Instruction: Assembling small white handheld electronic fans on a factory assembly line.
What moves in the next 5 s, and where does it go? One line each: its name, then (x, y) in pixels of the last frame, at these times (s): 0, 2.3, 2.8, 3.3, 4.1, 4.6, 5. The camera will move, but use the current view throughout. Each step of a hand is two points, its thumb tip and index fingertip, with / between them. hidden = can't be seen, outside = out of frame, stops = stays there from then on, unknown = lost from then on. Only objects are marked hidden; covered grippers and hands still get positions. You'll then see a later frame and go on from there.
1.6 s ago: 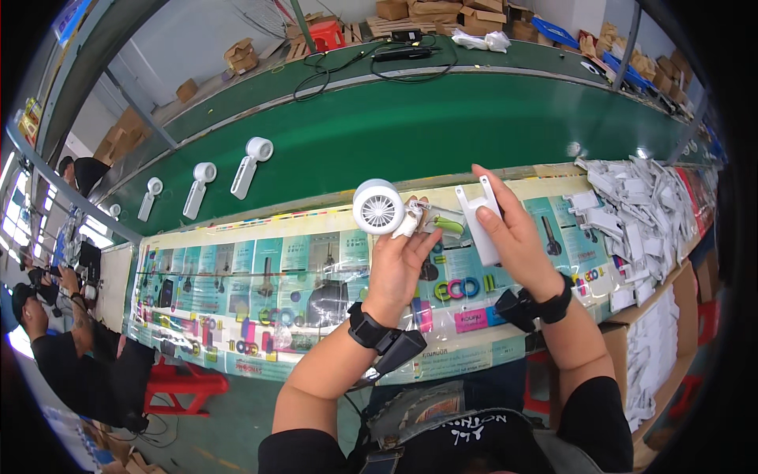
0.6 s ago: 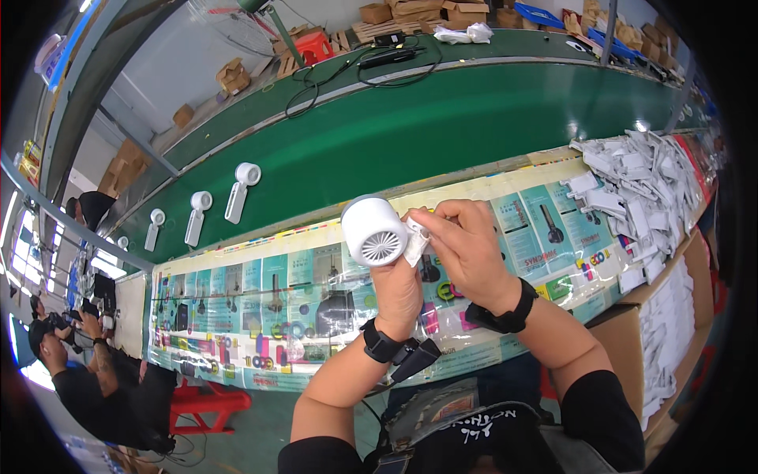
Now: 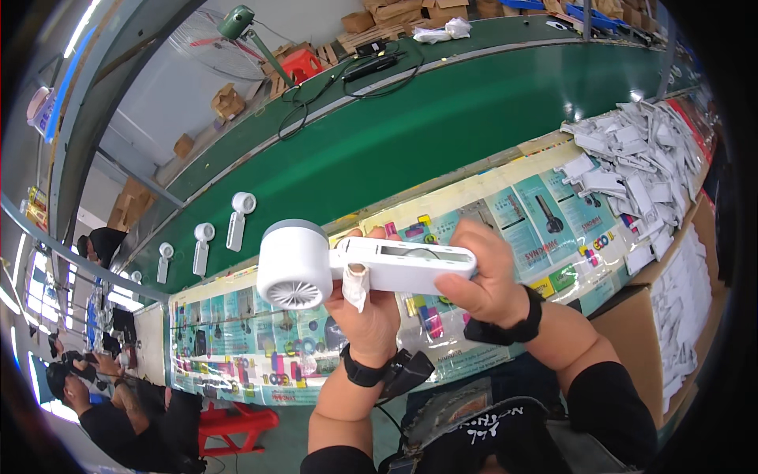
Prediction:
white handheld fan: (349, 264) (295, 156) stops
right hand: (432, 270)/(447, 257) (459, 244)/(457, 243) (457, 251)/(455, 250) (455, 249)/(453, 246) (442, 253)/(440, 251) (450, 255)/(448, 254) (452, 256)/(450, 252)

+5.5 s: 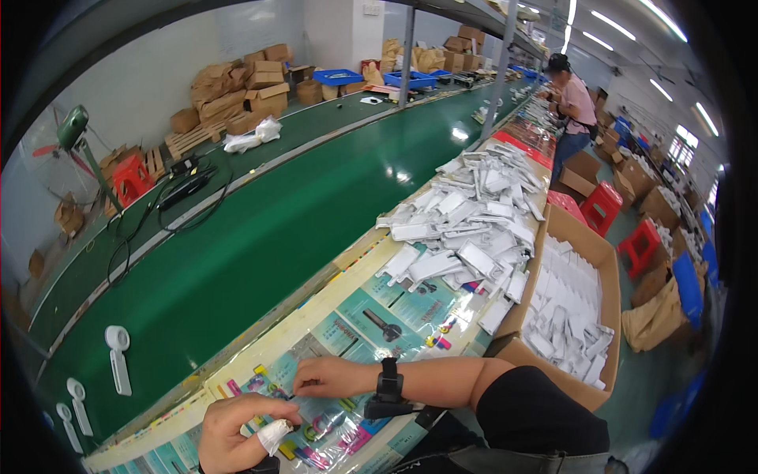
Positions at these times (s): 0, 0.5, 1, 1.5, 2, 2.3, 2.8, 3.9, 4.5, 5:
right hand: (305, 394)/(301, 391) (304, 396)/(300, 393) (331, 374)/(327, 372) (317, 362)/(318, 362) (317, 363)/(320, 363) (320, 360)/(315, 356) (313, 367)/(312, 364) (323, 367)/(309, 355) (319, 368)/(320, 367) (316, 365)/(312, 363)

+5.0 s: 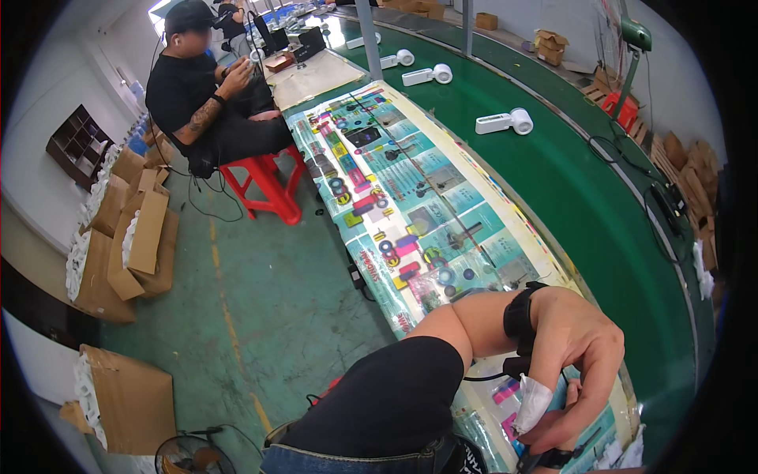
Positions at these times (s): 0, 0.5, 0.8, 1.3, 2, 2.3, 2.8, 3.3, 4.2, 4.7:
left hand: (521, 431)/(538, 445) (532, 428)/(545, 443) (534, 429)/(549, 446) (521, 435)/(540, 446) (579, 445)/(561, 448) (574, 451)/(559, 458) (541, 447)/(556, 458) (511, 456)/(526, 464) (570, 447)/(558, 448) (555, 447)/(548, 439)
right hand: (572, 388)/(571, 383) (571, 390)/(570, 385) (572, 387)/(572, 381) (563, 430)/(562, 425) (555, 385)/(555, 381) (557, 387)/(557, 383) (566, 388)/(565, 384) (565, 389)/(564, 387) (559, 382)/(558, 378) (556, 377)/(554, 373)

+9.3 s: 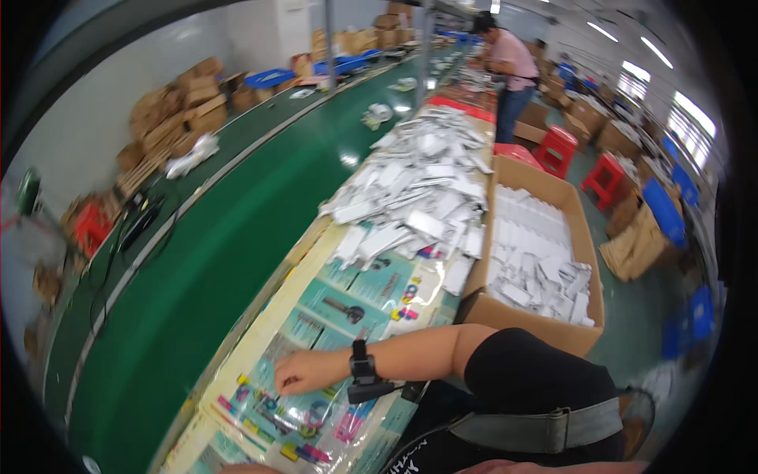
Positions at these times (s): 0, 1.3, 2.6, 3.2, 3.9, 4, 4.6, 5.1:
left hand: outside outside outside outside outside outside outside/(320, 473) (280, 369)/(279, 362)
right hand: (288, 394)/(286, 392) (281, 397)/(281, 396) (283, 397)/(283, 396) (284, 397)/(285, 395) (278, 398)/(278, 397) (279, 397)/(279, 396) (279, 397)/(278, 396) (300, 170)/(300, 172)

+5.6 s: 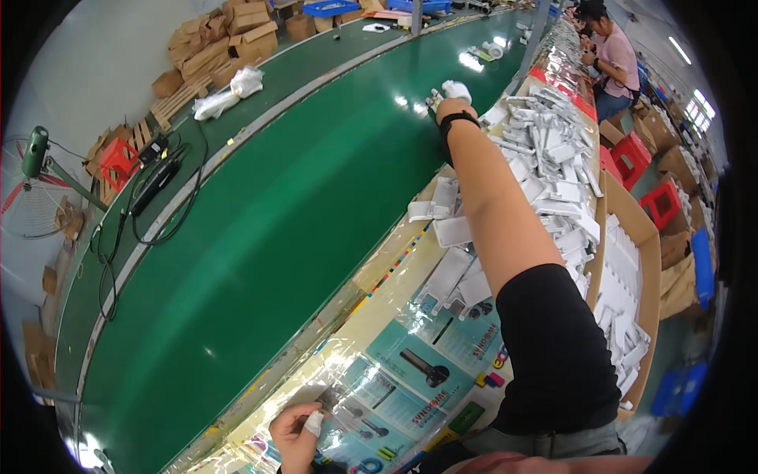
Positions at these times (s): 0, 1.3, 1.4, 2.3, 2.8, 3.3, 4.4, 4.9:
white handheld fan: (449, 96) outside outside (320, 473) outside outside outside outside
white plastic handle cover: hidden hidden hidden hidden hidden hidden (356, 387) (291, 454)
left hand: (312, 417)/(315, 407) (241, 440)/(259, 427) (255, 447)/(279, 440) (333, 451)/(332, 438) (352, 451)/(336, 435) (380, 453)/(362, 442) (262, 457)/(255, 427) (239, 466)/(216, 431)
right hand: (438, 105)/(440, 105) (330, 441)/(296, 421) (339, 441)/(295, 404) (356, 389)/(319, 409) (380, 457)/(330, 436) (400, 457)/(355, 439) (406, 395)/(380, 372) (328, 456)/(303, 433)

